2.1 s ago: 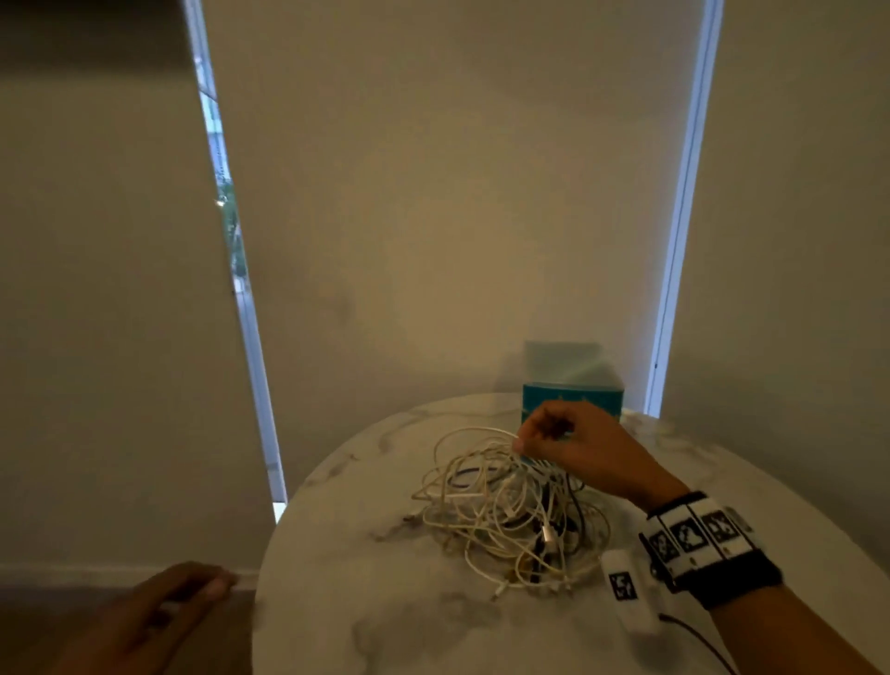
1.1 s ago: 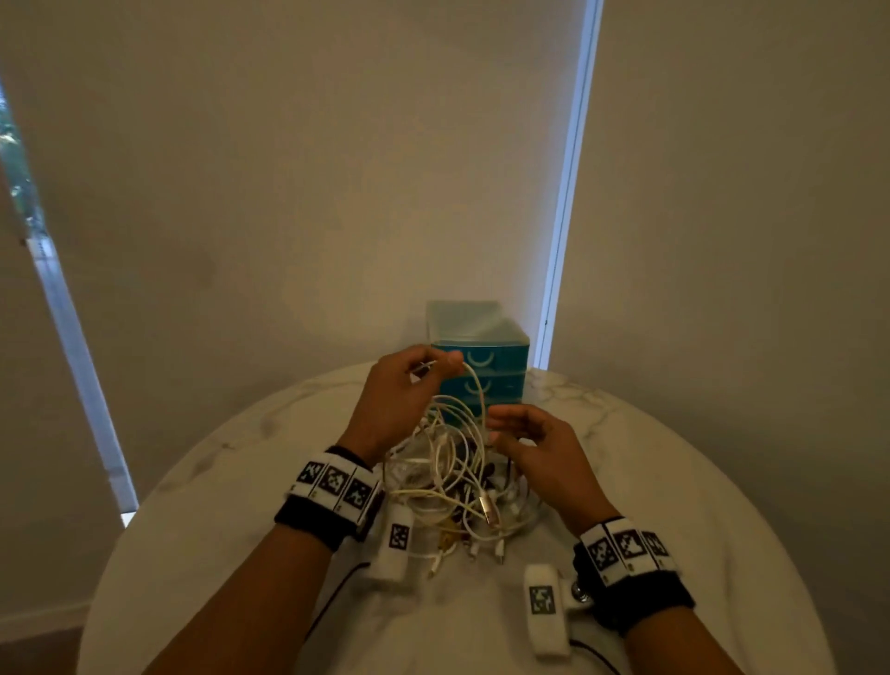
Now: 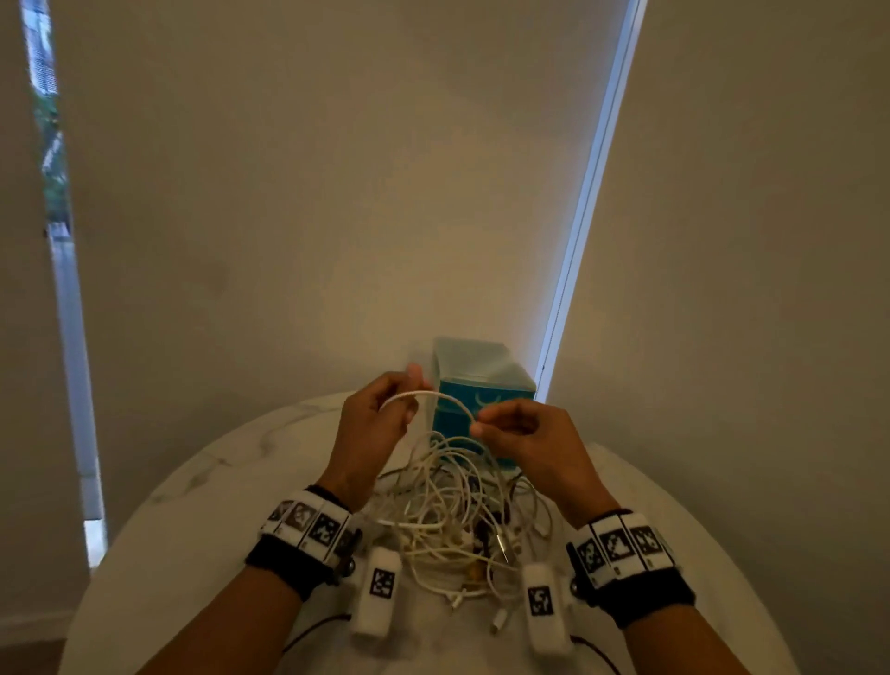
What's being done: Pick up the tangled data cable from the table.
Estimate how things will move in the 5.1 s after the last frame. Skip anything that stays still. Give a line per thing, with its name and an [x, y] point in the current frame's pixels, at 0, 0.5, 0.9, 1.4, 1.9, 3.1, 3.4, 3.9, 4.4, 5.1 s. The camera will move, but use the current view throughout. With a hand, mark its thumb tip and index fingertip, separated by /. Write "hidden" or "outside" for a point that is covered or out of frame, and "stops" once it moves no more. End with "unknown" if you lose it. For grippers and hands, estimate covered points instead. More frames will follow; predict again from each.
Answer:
left hand: [411, 369]/[426, 392] [428, 397]/[436, 379] [472, 415]/[474, 401] [436, 397]/[441, 398] [465, 404]/[466, 394] [487, 349]/[499, 353] [457, 367]/[471, 360] [412, 374]/[414, 376] [381, 396]/[365, 409] [480, 421]/[475, 395]
right hand: [476, 431]/[485, 421] [508, 392]/[512, 393] [478, 347]/[482, 344] [463, 465]/[466, 476] [478, 417]/[481, 417] [409, 447]/[400, 443] [435, 433]/[427, 435] [497, 375]/[480, 382] [503, 431]/[480, 415] [531, 347]/[507, 353]

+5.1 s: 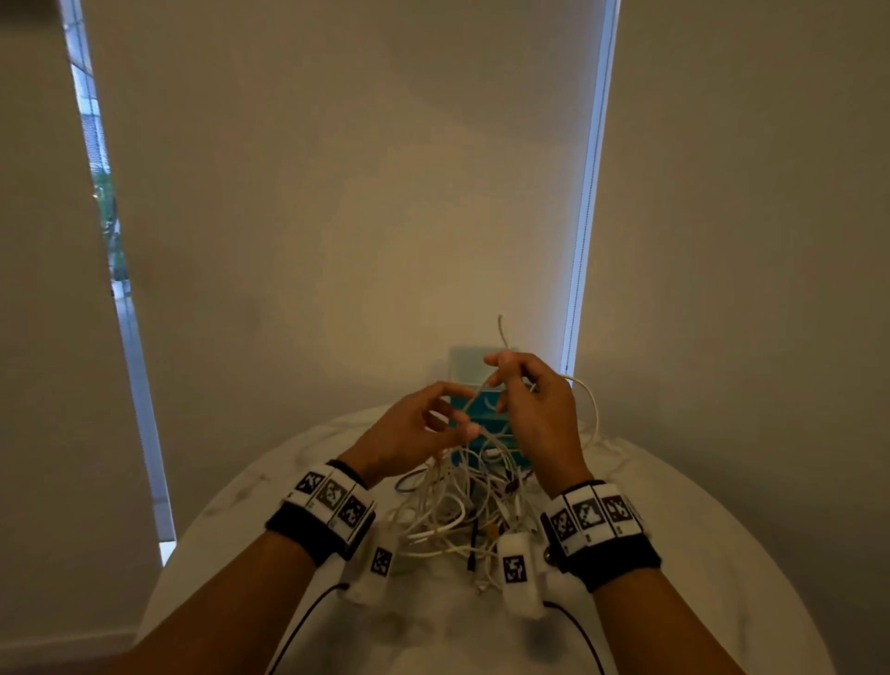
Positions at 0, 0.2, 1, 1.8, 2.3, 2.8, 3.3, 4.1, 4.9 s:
tangled bundle of mostly white data cables: [459, 498] [462, 495] [470, 510] [461, 507] [467, 515] [462, 512] [472, 522] [461, 520] [454, 518]
left hand: [476, 425]/[472, 401] [466, 410]/[459, 421] [509, 403]/[516, 367] [473, 370]/[468, 385] [514, 388]/[506, 375] [465, 436]/[454, 417] [519, 452]/[509, 460] [407, 353]/[407, 342] [402, 372]/[406, 372]
right hand: [514, 351]/[493, 358] [511, 366]/[503, 365] [498, 417]/[489, 429] [503, 414]/[502, 398] [483, 425]/[475, 427] [550, 407]/[539, 414] [568, 418]/[587, 454] [531, 421]/[507, 444] [512, 391]/[489, 416]

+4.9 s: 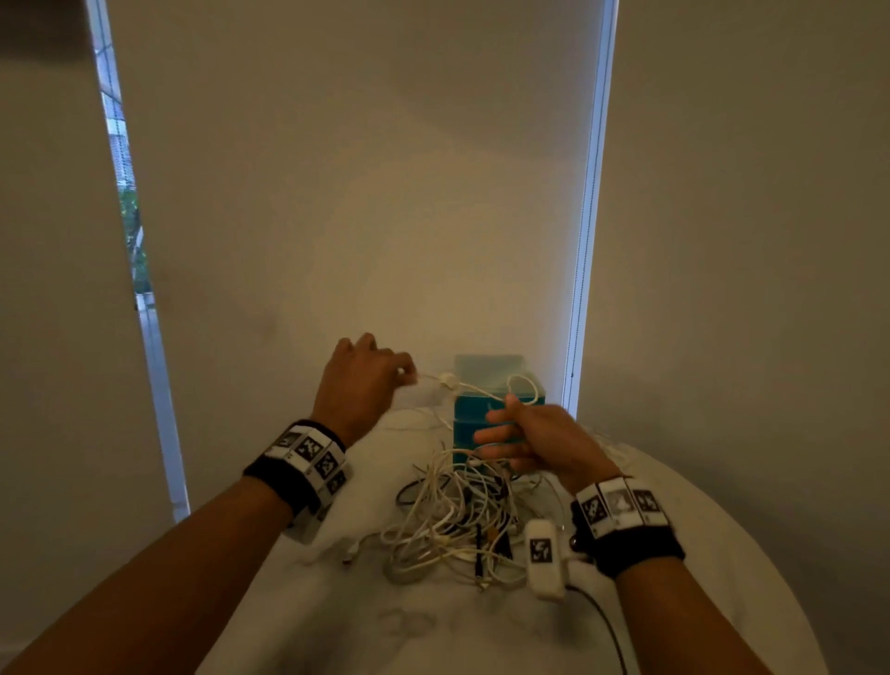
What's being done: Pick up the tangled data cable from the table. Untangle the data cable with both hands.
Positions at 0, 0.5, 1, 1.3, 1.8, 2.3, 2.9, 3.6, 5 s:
tangled bundle of mostly white data cables: [456, 515] [452, 514] [437, 519] [442, 515] [449, 525] [482, 486] [487, 489] [488, 487] [472, 479]
left hand: [407, 378]/[411, 378] [304, 382]/[304, 381] [286, 405]/[285, 405] [402, 414]/[402, 415] [398, 398]/[405, 411] [413, 430]/[402, 443] [447, 507]/[442, 499] [461, 464]/[465, 456] [435, 426]/[445, 426]
right hand: [510, 395]/[489, 420] [523, 330]/[506, 356] [417, 402]/[410, 417] [427, 390]/[424, 398] [420, 442]/[442, 437] [505, 440]/[510, 471] [526, 448]/[519, 468] [514, 476]/[503, 457] [492, 376]/[486, 389]

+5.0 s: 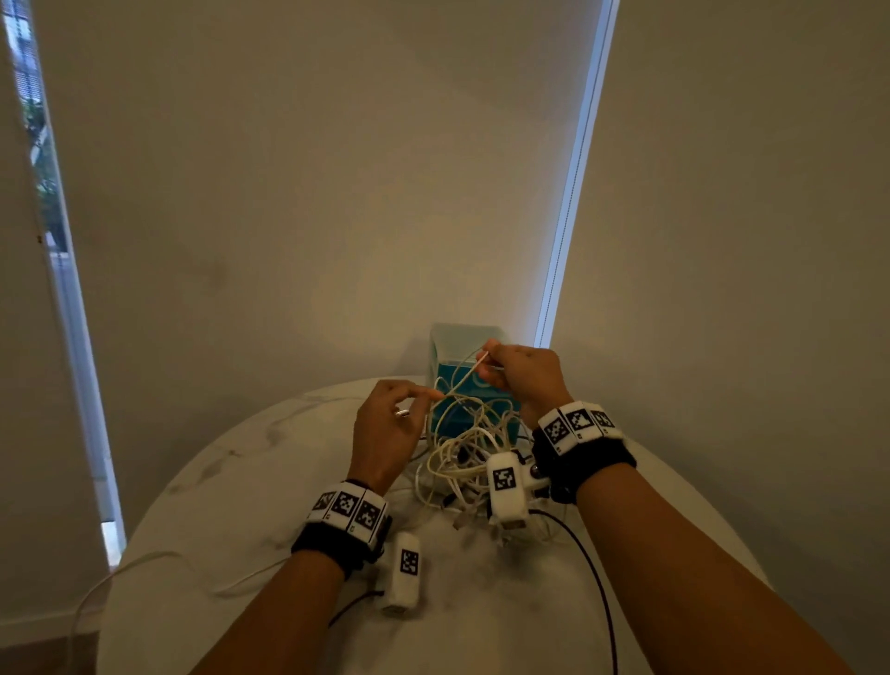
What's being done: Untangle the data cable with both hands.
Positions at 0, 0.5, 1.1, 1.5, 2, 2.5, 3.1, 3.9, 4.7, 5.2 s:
tangled bundle of mostly white data cables: [466, 452] [463, 459] [455, 460] [460, 466] [459, 470] [460, 463] [459, 469] [477, 468] [489, 465] [474, 461]
left hand: [427, 396]/[439, 396] [428, 422]/[424, 426] [415, 417]/[433, 424] [414, 419]/[420, 425] [384, 439]/[402, 430] [395, 381]/[404, 390] [414, 386]/[411, 392] [493, 370]/[487, 360] [486, 302]/[476, 305] [479, 362]/[467, 343]
right hand: [489, 345]/[481, 358] [491, 375]/[484, 369] [495, 368]/[487, 353] [452, 401]/[479, 373] [496, 383]/[489, 362] [536, 319]/[515, 321] [540, 323]/[535, 324] [523, 301]/[508, 304] [507, 386]/[510, 382] [503, 341]/[498, 350]

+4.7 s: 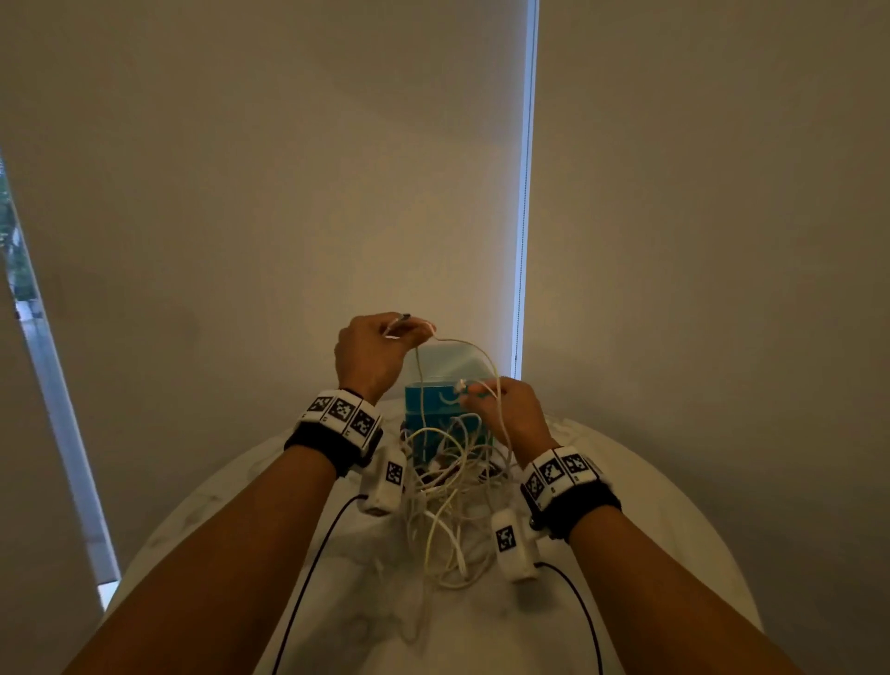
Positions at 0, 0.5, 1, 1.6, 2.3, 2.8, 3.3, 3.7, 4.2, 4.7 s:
tangled bundle of mostly white data cables: [452, 480] [437, 477] [441, 478] [442, 488] [446, 503] [457, 501] [450, 471] [446, 481] [443, 493] [442, 497]
left hand: [429, 325]/[423, 328] [432, 381]/[420, 364] [440, 410]/[430, 411] [415, 359]/[410, 360] [457, 428]/[449, 428] [475, 400]/[469, 395] [414, 356]/[413, 363] [435, 369]/[431, 374] [375, 376]/[385, 396] [406, 380]/[412, 384]
right hand: [465, 400]/[468, 396] [453, 358]/[451, 368] [452, 352]/[455, 355] [469, 400]/[468, 403] [459, 373]/[452, 388] [489, 353]/[475, 351] [494, 412]/[498, 416] [445, 408]/[449, 395] [464, 431]/[466, 430] [463, 396]/[473, 420]

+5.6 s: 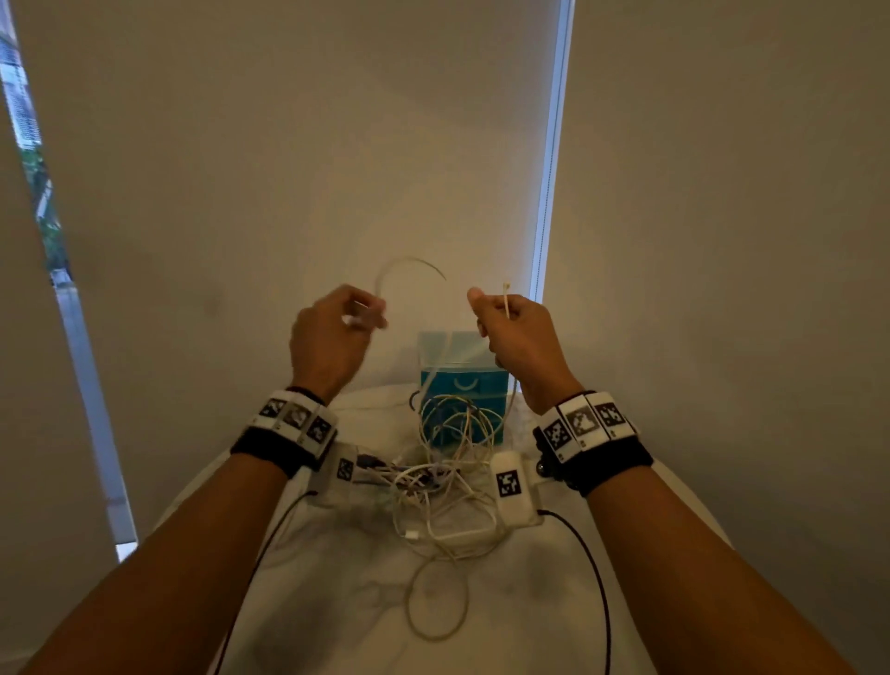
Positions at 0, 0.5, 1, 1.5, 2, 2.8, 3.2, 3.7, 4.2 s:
tangled bundle of mostly white data cables: [445, 484] [409, 502] [417, 502] [421, 506] [418, 514] [432, 490] [434, 501] [436, 502] [425, 496]
left hand: [374, 301]/[375, 306] [280, 422]/[267, 415] [414, 325]/[419, 340] [385, 281]/[400, 305] [338, 270]/[357, 296] [318, 263]/[337, 282] [464, 356]/[451, 360] [465, 386]/[460, 340] [353, 371]/[344, 367]
right hand: [481, 287]/[477, 306] [523, 290]/[514, 279] [462, 329]/[448, 335] [424, 373]/[437, 371] [394, 439]/[392, 462] [520, 423]/[510, 418] [442, 342]/[466, 325] [461, 358]/[463, 357] [545, 287]/[549, 281]

